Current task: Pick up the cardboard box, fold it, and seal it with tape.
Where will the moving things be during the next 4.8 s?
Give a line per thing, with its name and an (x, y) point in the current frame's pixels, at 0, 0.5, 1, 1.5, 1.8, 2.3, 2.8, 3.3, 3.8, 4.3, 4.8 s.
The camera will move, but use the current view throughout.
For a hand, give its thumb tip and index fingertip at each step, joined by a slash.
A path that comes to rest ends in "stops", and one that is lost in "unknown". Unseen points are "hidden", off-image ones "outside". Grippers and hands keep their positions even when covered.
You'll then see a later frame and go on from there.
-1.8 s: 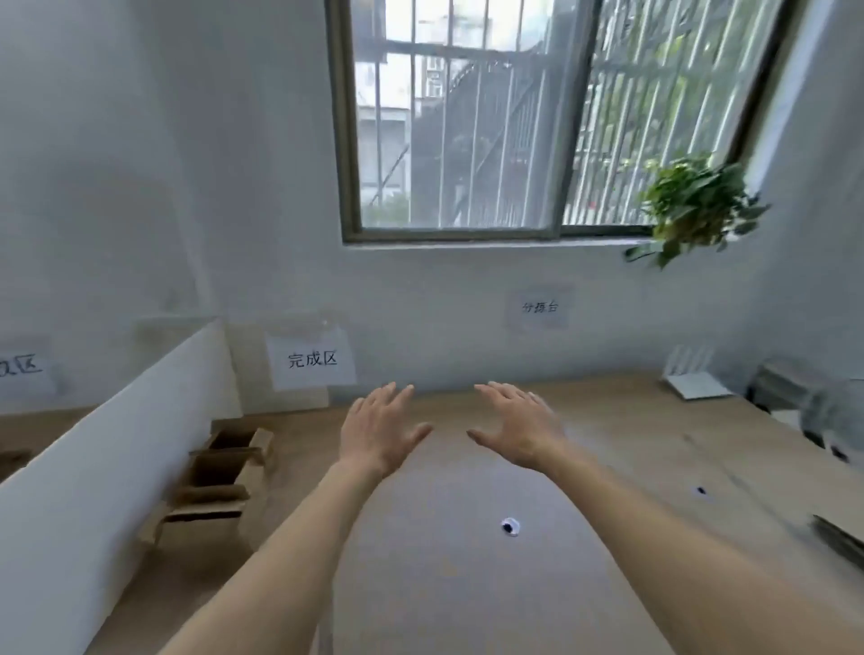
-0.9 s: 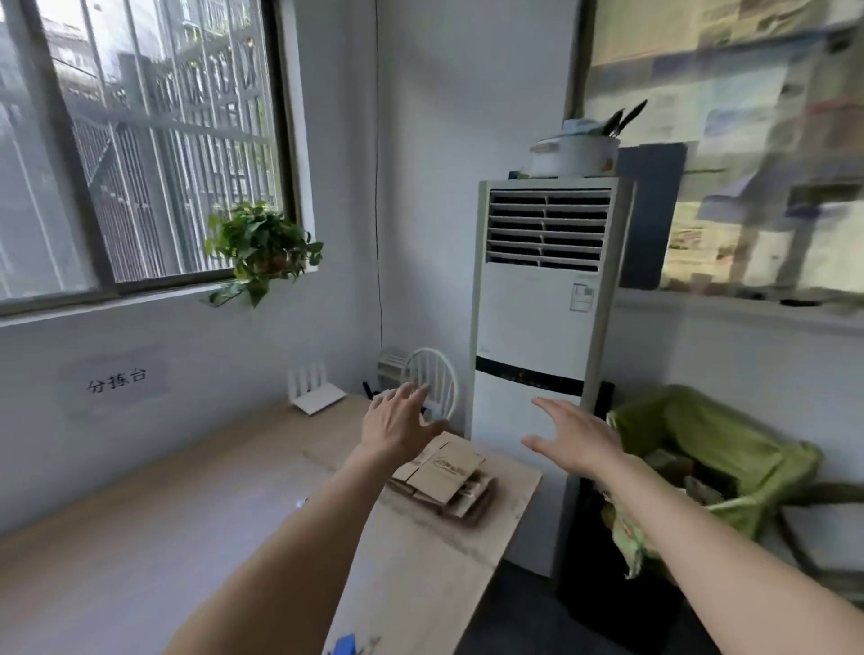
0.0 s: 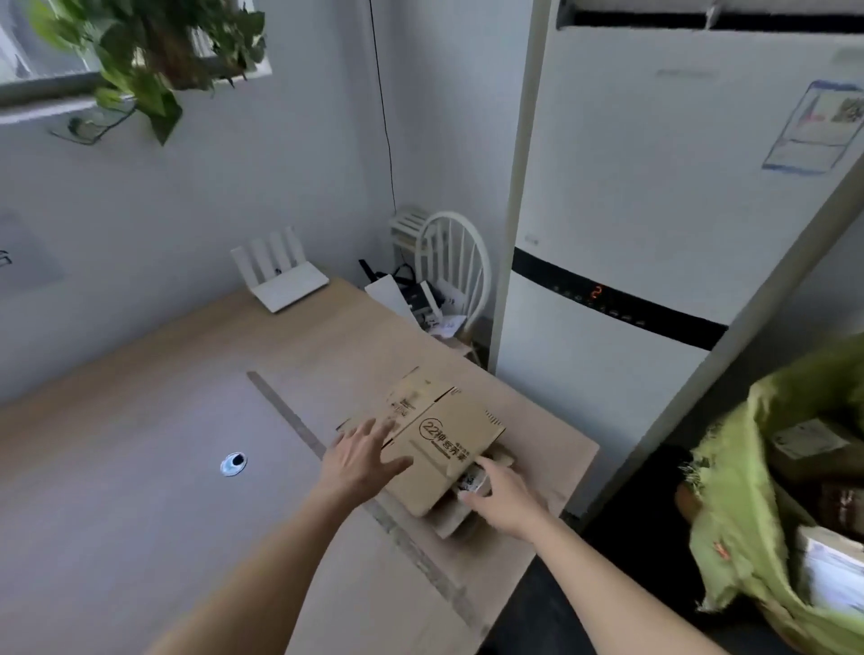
small brown printed cardboard box: (424, 440) (424, 453) (416, 451) (344, 452) (310, 548) (284, 608) (282, 606) (287, 614) (278, 624) (278, 625) (276, 632)
left hand: (414, 453)/(394, 414) (408, 421)/(385, 395) (409, 423)/(366, 400) (331, 487)/(281, 412) (292, 631)/(241, 538) outside/(226, 639) (249, 647)/(135, 601) (250, 644)/(229, 612) outside outside outside
right hand: (459, 489)/(477, 452) (459, 445)/(469, 413) (446, 421)/(463, 381) (355, 415)/(390, 357) (314, 547)/(318, 489) (292, 624)/(294, 605) (284, 611)/(274, 495) (283, 601)/(273, 563) (275, 613)/(258, 584) (277, 614)/(259, 588) (271, 614)/(244, 618)

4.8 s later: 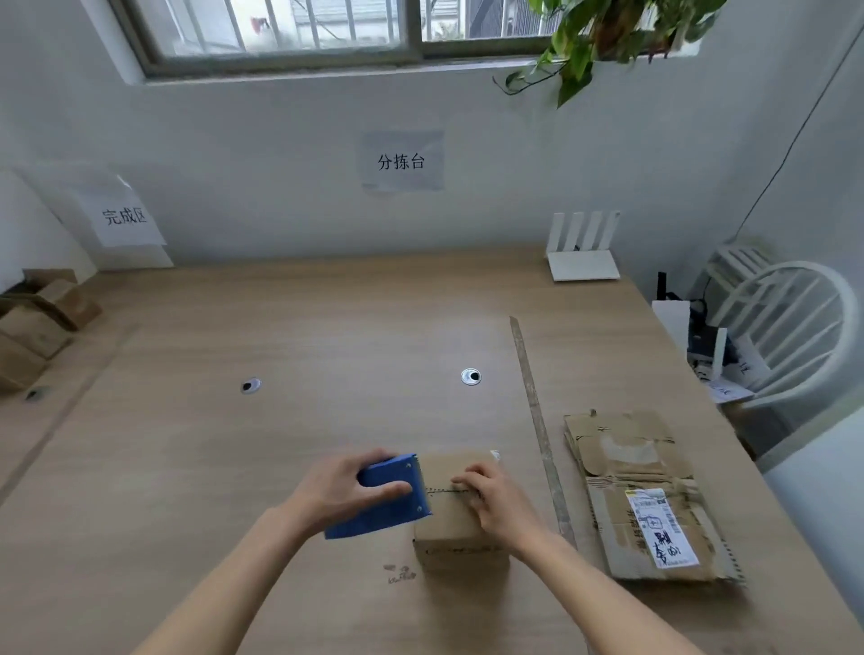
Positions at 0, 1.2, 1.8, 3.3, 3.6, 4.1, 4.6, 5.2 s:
small brown printed cardboard box: (459, 509) (478, 517) (479, 516) (468, 518) stops
blue tape dispenser with yellowish roll: (378, 497) (436, 484) (437, 481) (481, 481) (480, 482) (470, 481) (396, 491) (368, 491)
left hand: (407, 482)/(405, 458) (471, 469)/(457, 453) (472, 468)/(457, 451) (507, 470)/(476, 453) (509, 471)/(479, 451) (495, 469)/(465, 451) (430, 480)/(392, 470) (405, 481)/(372, 474)
right hand: (473, 495)/(454, 481) (489, 469)/(466, 485) (481, 466)/(467, 485) (513, 498)/(516, 504) (518, 483)/(530, 488) (494, 486)/(505, 488) stops

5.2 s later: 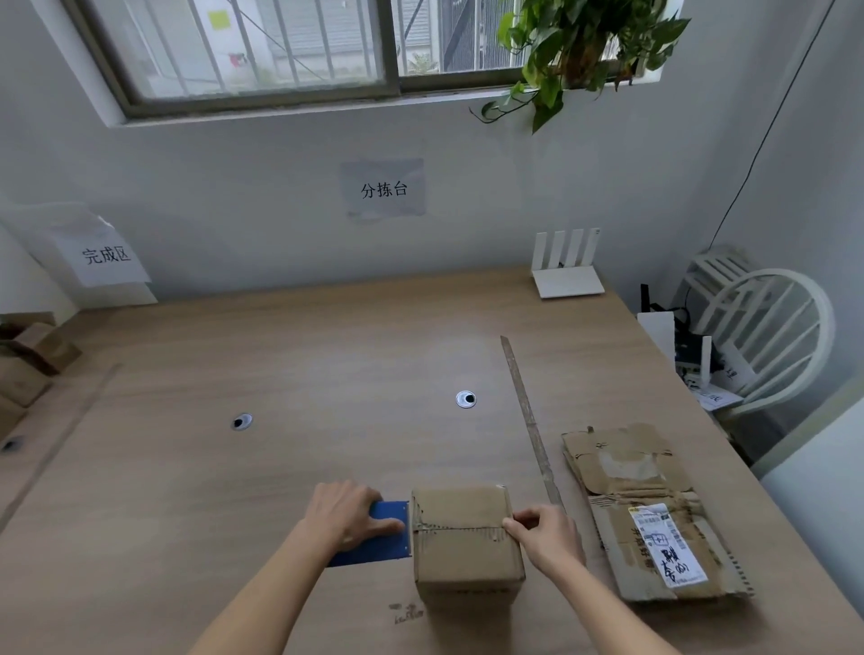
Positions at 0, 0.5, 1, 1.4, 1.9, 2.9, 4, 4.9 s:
small brown printed cardboard box: (466, 544) (462, 542) (462, 537) (459, 539) (454, 542) (466, 522) (475, 520) (475, 520)
blue tape dispenser with yellowish roll: (370, 533) (369, 531) (348, 536) (361, 544) (341, 563) (327, 606) (362, 560) (390, 553)
left hand: (407, 519)/(372, 513) (407, 521)/(380, 512) (381, 520)/(363, 515) (396, 533)/(364, 534) (371, 561)/(364, 535) (460, 558)/(454, 510) (383, 558)/(376, 523) (424, 528)/(408, 510)
right hand: (503, 519)/(512, 519) (508, 514)/(508, 482) (417, 519)/(450, 473) (414, 526)/(444, 477) (404, 556)/(421, 491) (484, 557)/(469, 504) (404, 529)/(395, 504) (522, 515)/(521, 520)

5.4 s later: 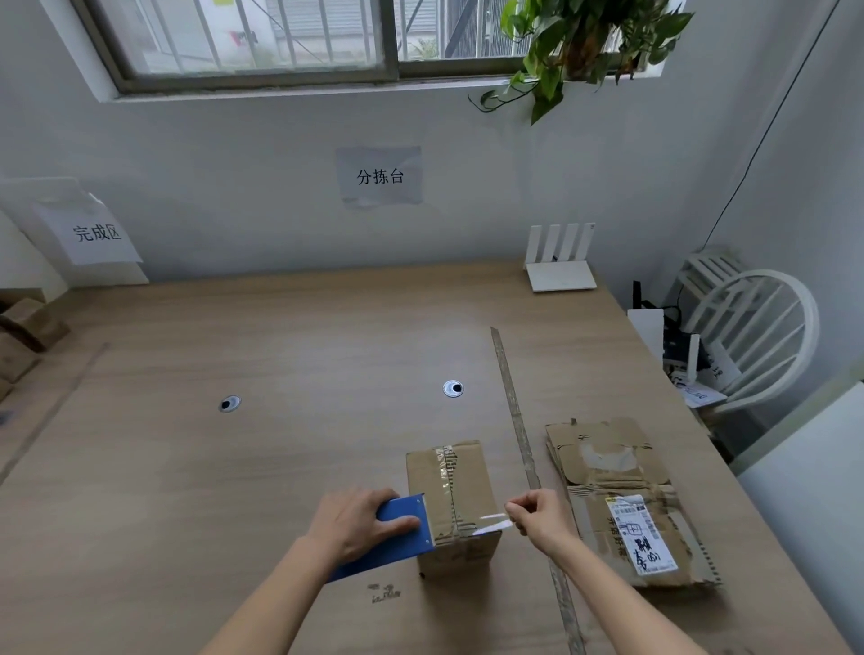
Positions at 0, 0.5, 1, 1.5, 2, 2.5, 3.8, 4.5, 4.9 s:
small brown printed cardboard box: (454, 505) (454, 505) (445, 501) (449, 503) (447, 505) (450, 522) (455, 496) stops
blue tape dispenser with yellowish roll: (385, 536) (391, 538) (375, 542) (376, 545) (344, 578) (334, 588) (335, 588) (358, 492) (379, 441)
left hand: (416, 516)/(397, 501) (420, 516)/(398, 507) (404, 521)/(379, 514) (405, 528)/(367, 530) (374, 572)/(363, 537) (370, 598)/(348, 554) (371, 620)/(354, 555) (384, 508)/(373, 460) (405, 465)/(396, 411)
right hand: (508, 510)/(508, 518) (508, 516)/(522, 492) (444, 515)/(490, 467) (445, 517)/(491, 469) (409, 535)/(467, 474) (513, 521)/(454, 483) (457, 550)/(463, 479) (404, 479)/(384, 476) (406, 424)/(403, 425)

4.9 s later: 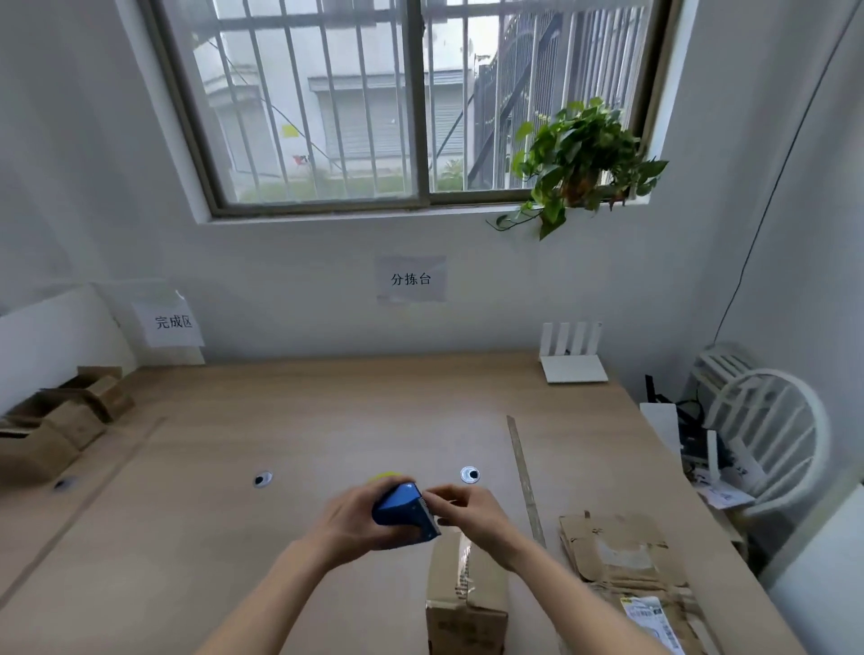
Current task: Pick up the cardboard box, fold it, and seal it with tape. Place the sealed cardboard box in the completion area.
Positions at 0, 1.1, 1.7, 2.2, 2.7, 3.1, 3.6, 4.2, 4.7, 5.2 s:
small brown printed cardboard box: (467, 592) (467, 592) (466, 574) (455, 570) (451, 569) (448, 563) (462, 570) (476, 440) (442, 455) (172, 478)
blue tape dispenser with yellowish roll: (401, 506) (388, 584) (396, 589) (362, 600) (390, 597) (367, 603) stops
left hand: (421, 532)/(415, 485) (420, 576)/(403, 566) (425, 579)/(414, 562) (389, 585)/(382, 572) (412, 584)/(395, 575) (385, 607)/(389, 568) (441, 544)/(445, 554) (446, 456)/(431, 457) (439, 491)/(396, 441) (163, 505)/(123, 461)
right hand: (423, 496)/(420, 499) (516, 598)/(516, 615) (486, 562)/(519, 552) (441, 580)/(496, 539) (441, 586)/(496, 539) (438, 585)/(493, 538) (475, 552)/(495, 538) (489, 460)/(513, 442) (457, 486)/(471, 404) (198, 527)/(216, 434)

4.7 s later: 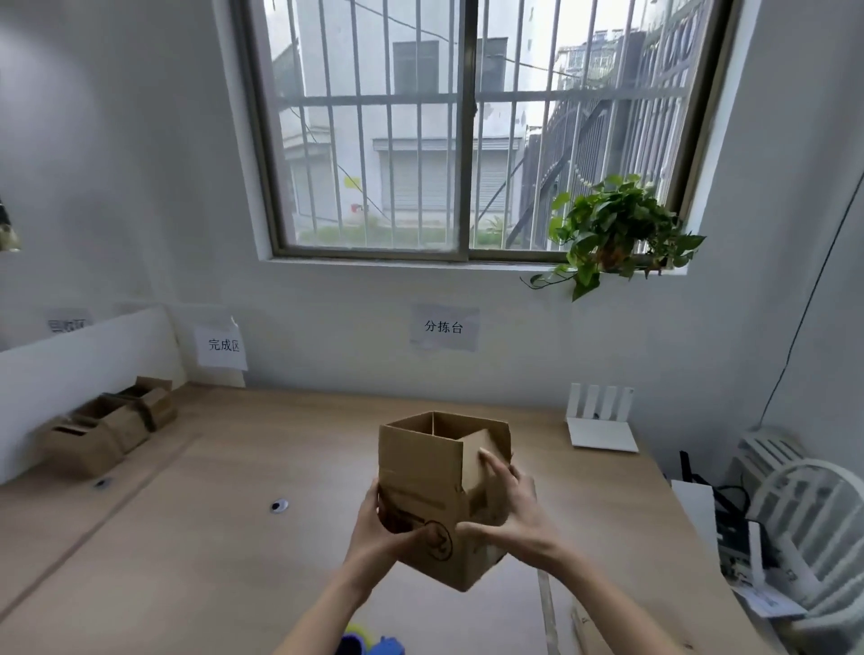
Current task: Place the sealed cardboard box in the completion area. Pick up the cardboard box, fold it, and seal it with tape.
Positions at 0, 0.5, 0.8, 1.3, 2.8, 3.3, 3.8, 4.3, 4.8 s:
small brown printed cardboard box: (444, 497) (199, 484) outside outside outside outside outside hidden hidden
left hand: (439, 534)/(404, 479) (191, 508)/(165, 464) outside outside outside/(2, 452) outside/(11, 446) (75, 444)/(103, 415) (172, 541)/(229, 478) (475, 651)/(519, 577)
right hand: (456, 531)/(479, 452) (217, 532)/(246, 450) (0, 550)/(56, 461) outside (8, 482)/(36, 447) (19, 470)/(50, 436) (80, 456)/(124, 422) (176, 600)/(250, 555) outside

